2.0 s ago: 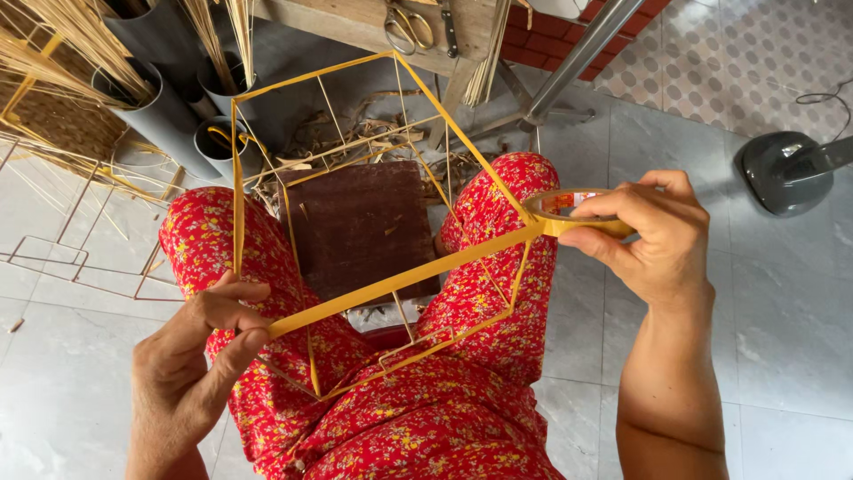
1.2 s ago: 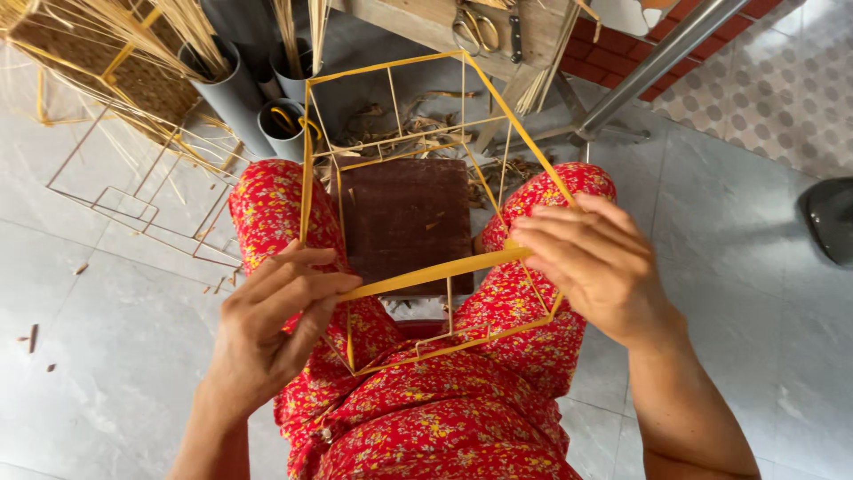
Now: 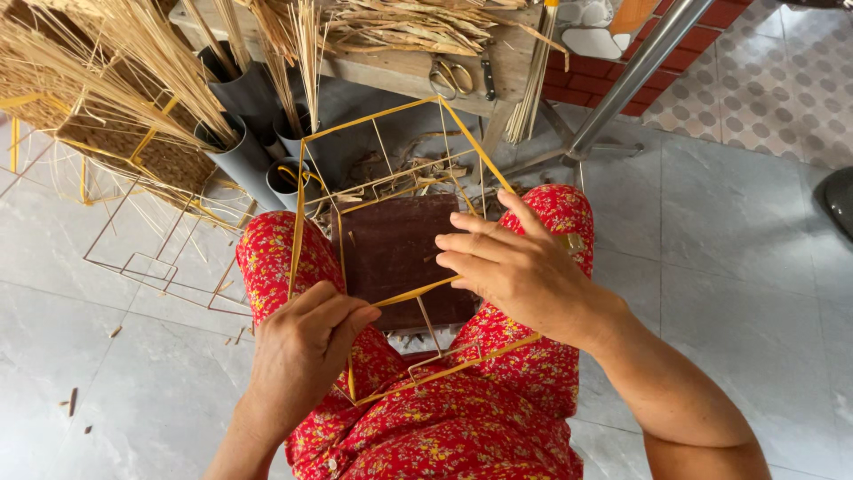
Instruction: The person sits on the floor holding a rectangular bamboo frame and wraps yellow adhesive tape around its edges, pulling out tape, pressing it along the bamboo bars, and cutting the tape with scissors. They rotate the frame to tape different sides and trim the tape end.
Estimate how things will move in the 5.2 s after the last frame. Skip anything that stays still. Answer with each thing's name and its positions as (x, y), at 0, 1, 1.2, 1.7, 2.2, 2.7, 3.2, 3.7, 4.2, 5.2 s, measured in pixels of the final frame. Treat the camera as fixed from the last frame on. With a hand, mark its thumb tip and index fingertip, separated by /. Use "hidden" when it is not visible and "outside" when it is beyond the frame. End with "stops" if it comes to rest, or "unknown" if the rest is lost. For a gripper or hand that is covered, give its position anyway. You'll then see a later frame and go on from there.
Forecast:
rectangular box frame with yellow taped edges: (413, 249) (416, 243) (414, 243) (412, 249) (405, 242) (399, 220) (399, 212) (401, 230) (406, 231) (414, 235)
roll of yellow tape: (572, 245) (581, 246) (570, 250) (584, 241) (597, 242) (590, 231) (588, 239) (595, 235) (611, 227) (635, 104)
large black-handled scissors: hidden hidden hidden hidden hidden hidden hidden (747, 9) (658, 392) (603, 306)
left hand: (372, 312)/(365, 311) (548, 260)/(543, 245) (537, 263)/(529, 247) (560, 229)/(558, 202) (569, 279)/(564, 263) (557, 263)/(567, 257) (554, 276)/(563, 266) (558, 270)/(571, 259) (561, 260)/(576, 245) (579, 166)/(588, 144)
right hand: (461, 285)/(447, 265) (574, 262)/(569, 235) (566, 264)/(559, 239) (586, 247)/(597, 226) (596, 234)/(604, 220) (640, 155)/(631, 145) unknown

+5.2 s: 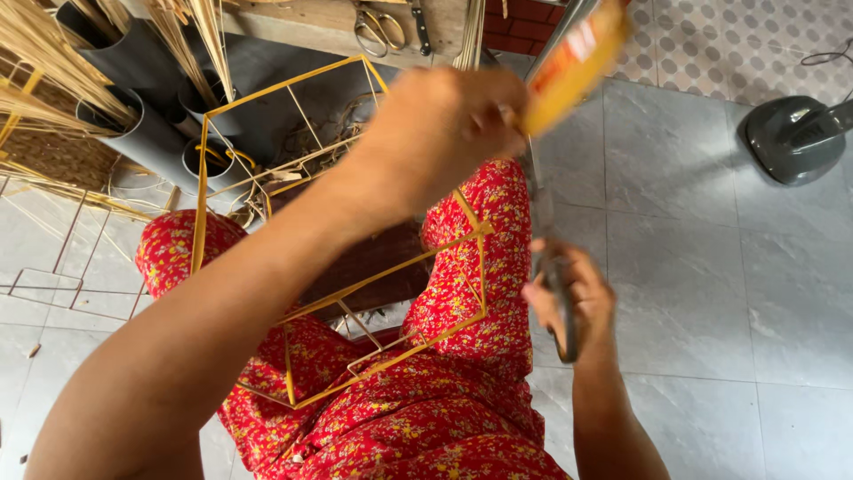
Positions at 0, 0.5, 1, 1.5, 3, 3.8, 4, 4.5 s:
rectangular box frame with yellow taped edges: (346, 229) (350, 235) (347, 249) (362, 242) (410, 171) (319, 234) (319, 234) (340, 220)
roll of yellow tape: (573, 67) (197, 132) (91, 321) (149, 259) (144, 34) (473, 414) (444, 355) (427, 325)
large black-handled scissors: (553, 273) (509, 175) (546, 193) (571, 217) (510, 242) (550, 327) (572, 323) (531, 303)
left hand: (519, 138)/(526, 113) (243, 255)/(225, 227) (166, 365)/(143, 351) (209, 297)/(199, 289) (252, 140)/(192, 102) (418, 456)/(424, 421) (342, 361)/(327, 339) (301, 309)/(288, 302)
right hand: (527, 287)/(544, 242) (477, 212)/(513, 166) (508, 225)/(519, 183) (555, 227)/(555, 196) (478, 255)/(461, 250) (543, 368)/(516, 297) (539, 369)/(510, 306) (476, 342)/(468, 282)

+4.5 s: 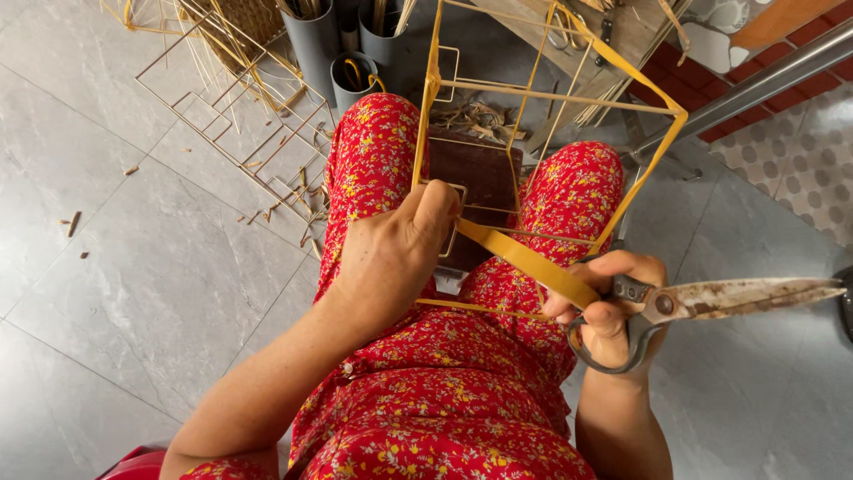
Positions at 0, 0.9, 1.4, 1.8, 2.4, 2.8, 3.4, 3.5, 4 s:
rectangular box frame with yellow taped edges: (540, 153) (516, 153) (518, 154) (514, 151) (508, 145) (501, 143) (487, 147) (478, 148) (478, 146)
roll of yellow tape: (560, 281) (652, 261) (632, 245) (605, 240) (602, 246) (606, 260) (624, 263) (627, 264) (642, 267)
large black-handled scissors: (673, 303) (723, 314) (689, 284) (673, 280) (670, 284) (678, 291) (689, 294) (703, 309) (567, 340)
left hand: (448, 219)/(445, 206) (451, 224)/(431, 218) (450, 223)/(451, 211) (498, 242)/(534, 207) (551, 251)/(574, 215) (559, 253)/(561, 235) (610, 260)/(614, 240) (608, 252)/(614, 235) (615, 241)/(625, 233)
right hand: (602, 315)/(606, 264) (656, 297)/(698, 253) (635, 275)/(668, 241) (619, 270)/(647, 237) (618, 276)/(647, 244) (622, 280)/(655, 252) (624, 289)/(679, 264) (632, 305)/(679, 280) (545, 359)/(537, 321)

